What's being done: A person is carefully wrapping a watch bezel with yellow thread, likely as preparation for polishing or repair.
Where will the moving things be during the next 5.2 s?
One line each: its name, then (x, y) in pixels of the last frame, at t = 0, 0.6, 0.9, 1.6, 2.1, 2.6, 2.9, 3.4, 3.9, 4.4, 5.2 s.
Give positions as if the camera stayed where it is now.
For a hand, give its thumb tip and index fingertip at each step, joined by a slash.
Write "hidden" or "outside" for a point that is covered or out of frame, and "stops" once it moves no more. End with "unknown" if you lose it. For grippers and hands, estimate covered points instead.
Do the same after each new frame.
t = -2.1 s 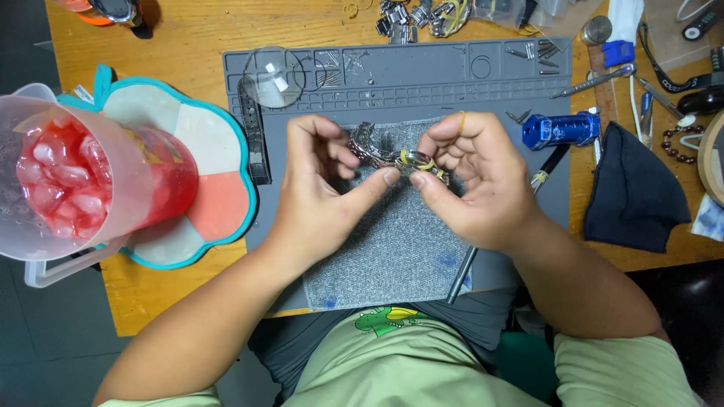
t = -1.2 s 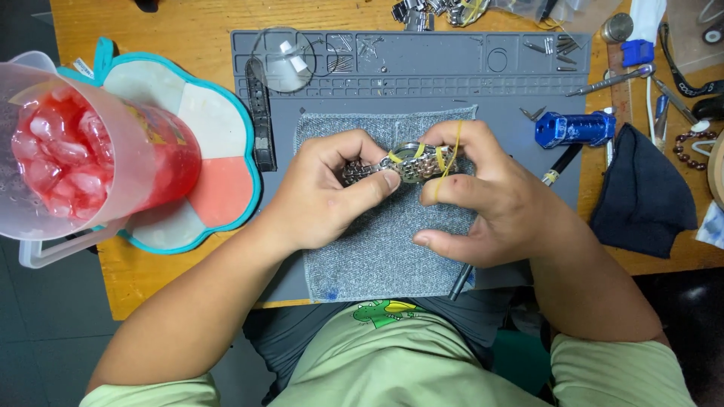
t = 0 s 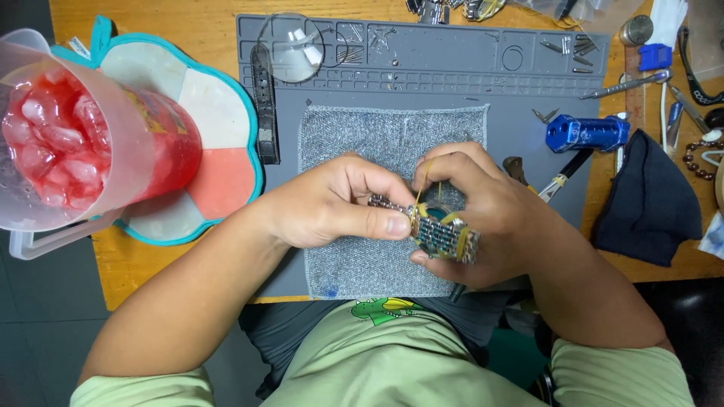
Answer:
silver metal-link wristwatch: (431, 228) (393, 189) (397, 213) (389, 189) (408, 203) (425, 235) (429, 215) (425, 203) (413, 148) (410, 150) (434, 207)
thin yellow rubber band: (429, 190) (469, 180) (491, 214) (489, 184) (456, 172) (454, 187) (459, 199) (437, 219) (405, 199) (409, 197) (456, 223)
left hand: (404, 227)/(418, 226) (366, 194)/(384, 193) (375, 214)/(392, 219) (370, 187)/(385, 189) (382, 208)/(390, 208) (411, 240)/(400, 235) (414, 218)/(401, 220) (412, 205)/(400, 203) (392, 154)/(396, 177) (384, 157)/(385, 176) (416, 212)/(401, 209)
right hand: (415, 255)/(419, 213) (514, 203)/(513, 213) (628, 238)/(585, 247) (723, 229)/(515, 94) (604, 132)/(455, 106) (548, 198)/(440, 140) (546, 225)/(445, 150) (480, 281)/(428, 178) (421, 301)/(402, 237) (429, 230)/(417, 221) (514, 230)/(441, 183)

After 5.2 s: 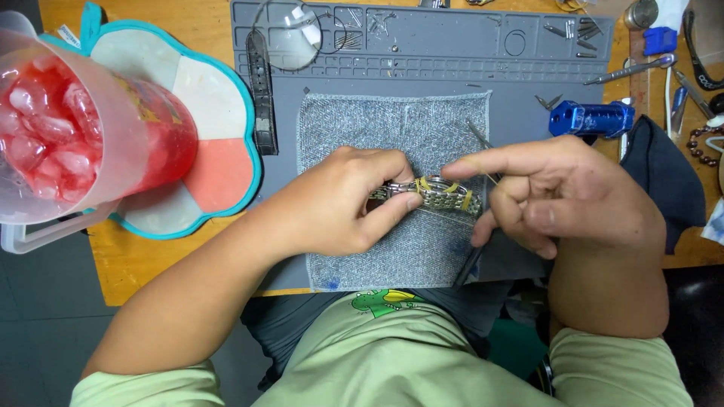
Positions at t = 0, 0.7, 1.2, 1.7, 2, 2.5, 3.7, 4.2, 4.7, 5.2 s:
silver metal-link wristwatch: (436, 194) (416, 158) (403, 133) (415, 141) (389, 111) (400, 151) (416, 142) (419, 140) (413, 144) (414, 143)
thin yellow rubber band: (459, 209) (412, 170) (407, 158) (397, 198) (416, 166) (458, 162) (453, 163) (444, 169) (435, 168) (436, 166)
left hand: (417, 199)/(402, 197) (404, 164)/(400, 180) (385, 137)/(380, 155) (393, 146)/(387, 168) (364, 124)/(366, 144) (375, 154)/(388, 158) (398, 152)/(401, 135) (402, 150)/(403, 125) (400, 152)/(401, 154) (399, 153)/(388, 132)
right hand: (520, 214)/(444, 169) (436, 237)/(415, 191) (423, 229)/(416, 192) (414, 337)/(403, 251) (422, 289)/(437, 220) (552, 163)/(507, 161) (555, 199)/(445, 88) (552, 207)/(439, 103) (486, 170)/(424, 111) (466, 153)/(422, 113)

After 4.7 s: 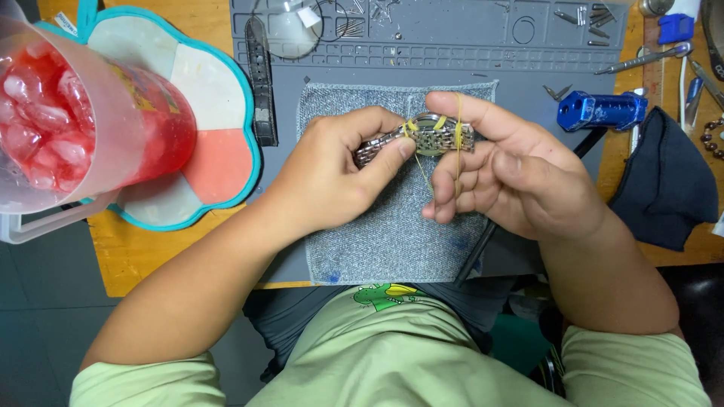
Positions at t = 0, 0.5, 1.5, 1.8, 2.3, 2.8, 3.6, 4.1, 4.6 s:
silver metal-link wristwatch: (421, 136) (422, 135) (426, 135) (422, 133) (416, 138) (407, 162) (383, 201) (424, 252) (419, 277)
thin yellow rubber band: (443, 161) (444, 158) (446, 156) (445, 154) (438, 158) (430, 167) (416, 203) (402, 238) (384, 263)
left hand: (407, 143)/(408, 145) (406, 145)/(395, 122) (409, 146)/(418, 121) (404, 144)/(404, 113) (405, 149)/(404, 153) (412, 175)/(387, 180) (398, 220)/(371, 230) (400, 249)/(420, 252) (389, 272)/(410, 271)
right hand: (498, 162)/(432, 101) (477, 145)/(431, 103) (470, 145)/(434, 103) (469, 142)/(432, 101) (488, 156)/(433, 114) (448, 196)/(426, 163) (401, 253)/(446, 242) (407, 231)/(462, 234) (435, 309)/(370, 271)

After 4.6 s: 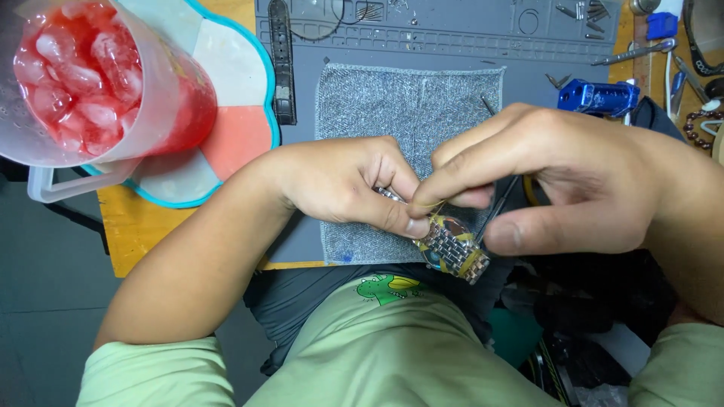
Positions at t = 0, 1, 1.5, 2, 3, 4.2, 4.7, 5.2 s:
silver metal-link wristwatch: (445, 241) (457, 196) (467, 174) (456, 151) (439, 72) (484, 146) (482, 147) (471, 138)
thin yellow rubber band: (432, 208) (443, 169) (453, 143) (483, 134) (423, 131) (466, 145) (464, 148) (459, 141)
left hand: (418, 235)/(434, 237) (430, 181)/(405, 198) (444, 168)/(447, 157) (446, 142)/(448, 133) (407, 75)/(419, 62) (456, 167)/(467, 126) (455, 170)/(458, 137) (456, 174)/(462, 104)
right hand: (489, 238)/(412, 223) (569, 273)/(437, 163) (552, 233)/(448, 141) (624, 226)/(475, 132) (428, 175)/(433, 154) (473, 182)/(485, 130) (469, 180)/(484, 130) (467, 178)/(486, 142)

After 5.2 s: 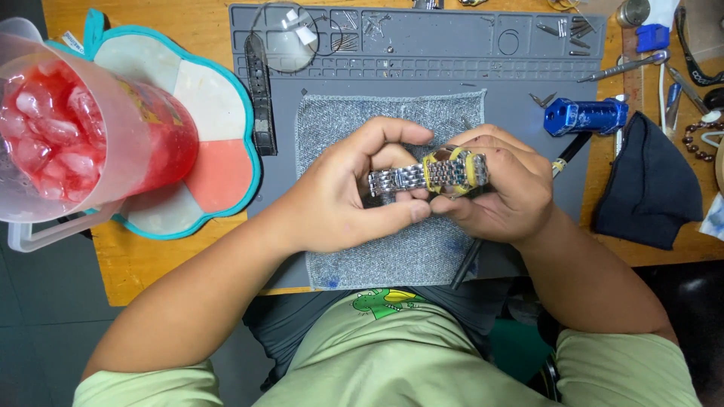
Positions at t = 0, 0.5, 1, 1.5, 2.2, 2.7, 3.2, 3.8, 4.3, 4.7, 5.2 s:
silver metal-link wristwatch: (439, 173) (427, 166) (411, 194) (403, 211) (422, 219) (418, 205) (422, 184) (405, 140) (415, 124) (419, 131) (421, 160)
thin yellow rubber band: (429, 175) (413, 186) (438, 223) (446, 185) (429, 186) (428, 182) (426, 179) (417, 154) (404, 160) (400, 165) (404, 152)
left hand: (424, 211)/(428, 140) (403, 163)/(419, 152) (391, 182)/(409, 173) (387, 193)/(407, 179) (402, 219)/(422, 206) (410, 206)/(416, 201) (412, 182)/(419, 178) (396, 144)/(399, 133) (393, 135)/(402, 129) (389, 137)/(406, 122) (403, 162)/(419, 143)
right hand: (436, 214)/(458, 174) (416, 208)/(432, 179) (477, 295)/(458, 239) (594, 175)/(461, 193) (578, 221)/(402, 184) (573, 216)/(411, 182) (454, 223)/(424, 175) (444, 196)/(439, 178) (412, 203)/(399, 200) (414, 206)/(400, 205) (435, 197)/(426, 198)

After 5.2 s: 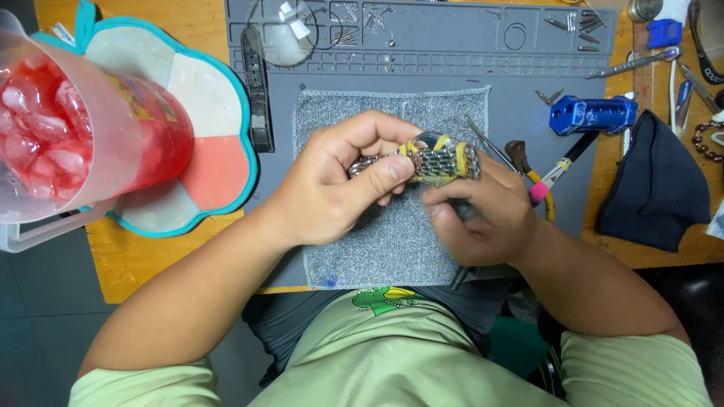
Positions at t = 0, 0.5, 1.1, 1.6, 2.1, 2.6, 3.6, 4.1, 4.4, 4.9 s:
silver metal-link wristwatch: (425, 161) (439, 163) (429, 164) (441, 178) (428, 134) (425, 179) (411, 159) (410, 157) (434, 143) (431, 136)
thin yellow rubber band: (407, 151) (421, 164) (421, 161) (425, 180) hidden hidden hidden hidden hidden hidden
left hand: (407, 163)/(424, 143) (417, 186)/(431, 134) (410, 168)/(413, 149) (420, 186)/(423, 170) (416, 171)/(421, 138) (428, 198)/(431, 186) (405, 162)/(417, 143) (404, 162)/(412, 138) (415, 166)/(427, 127) (412, 161)/(420, 109)
right hand: (438, 198)/(429, 199) (466, 184)/(480, 185) (436, 175)/(456, 159) (435, 184)/(458, 177) (436, 172)/(458, 152) (430, 179)/(418, 158) (419, 171)/(432, 159) (413, 178)/(427, 127) (435, 150)/(448, 133) (437, 154)/(449, 124)

